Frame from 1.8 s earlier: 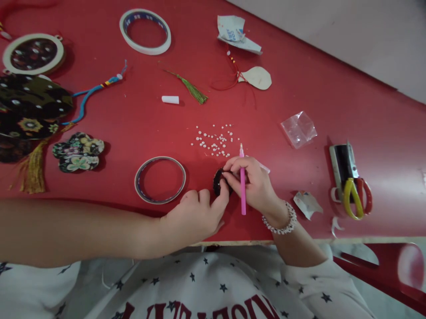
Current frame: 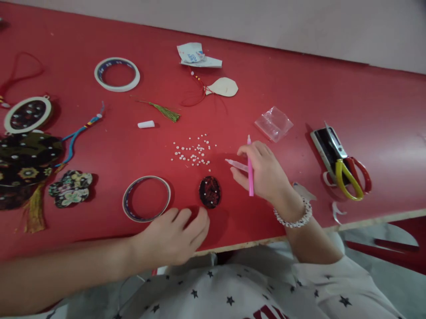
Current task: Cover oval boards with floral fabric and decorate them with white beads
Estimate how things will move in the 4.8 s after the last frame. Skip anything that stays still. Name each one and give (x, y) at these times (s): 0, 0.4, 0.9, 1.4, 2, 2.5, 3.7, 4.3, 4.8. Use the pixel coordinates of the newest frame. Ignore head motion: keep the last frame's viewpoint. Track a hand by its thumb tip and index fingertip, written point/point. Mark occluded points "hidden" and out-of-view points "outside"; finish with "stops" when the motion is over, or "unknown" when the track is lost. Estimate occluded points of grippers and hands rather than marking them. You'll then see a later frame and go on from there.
pink bead picker pen: (250, 167) (261, 179) (255, 182) (259, 186) (249, 192) (244, 196) (217, 205) (262, 172) (240, 146)
small translucent glue tube: (239, 166) (240, 164) (227, 170) (226, 178) (220, 181) (217, 182) hidden (237, 153) (236, 151)
left hand: (200, 231)/(209, 220) (194, 216)/(209, 203) (196, 218)/(209, 204) (199, 218)/(208, 201) stops
right hand: (235, 168)/(238, 160) (237, 165)/(233, 165) (228, 176)/(231, 169) (229, 177)/(228, 176) (226, 181)/(225, 181) (229, 184)/(222, 185) (209, 191)/(205, 192) (247, 156)/(245, 149) (213, 151)/(209, 157)

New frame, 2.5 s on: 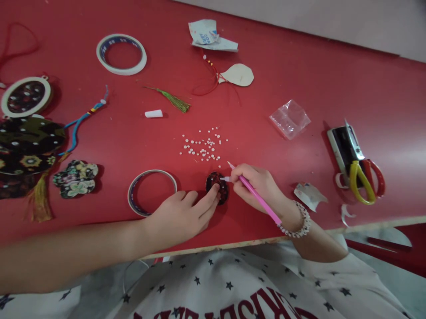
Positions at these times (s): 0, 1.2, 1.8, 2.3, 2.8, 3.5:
pink bead picker pen: (256, 195) (228, 203) (279, 172) (257, 142) (239, 136) (236, 135)
small translucent glue tube: (228, 179) hidden (253, 150) (252, 148) stops
right hand: (239, 181)/(232, 183) (220, 188)/(215, 189) (264, 153)/(261, 145) (226, 146)/(221, 152) (213, 148)/(210, 152) (212, 147)/(208, 151)

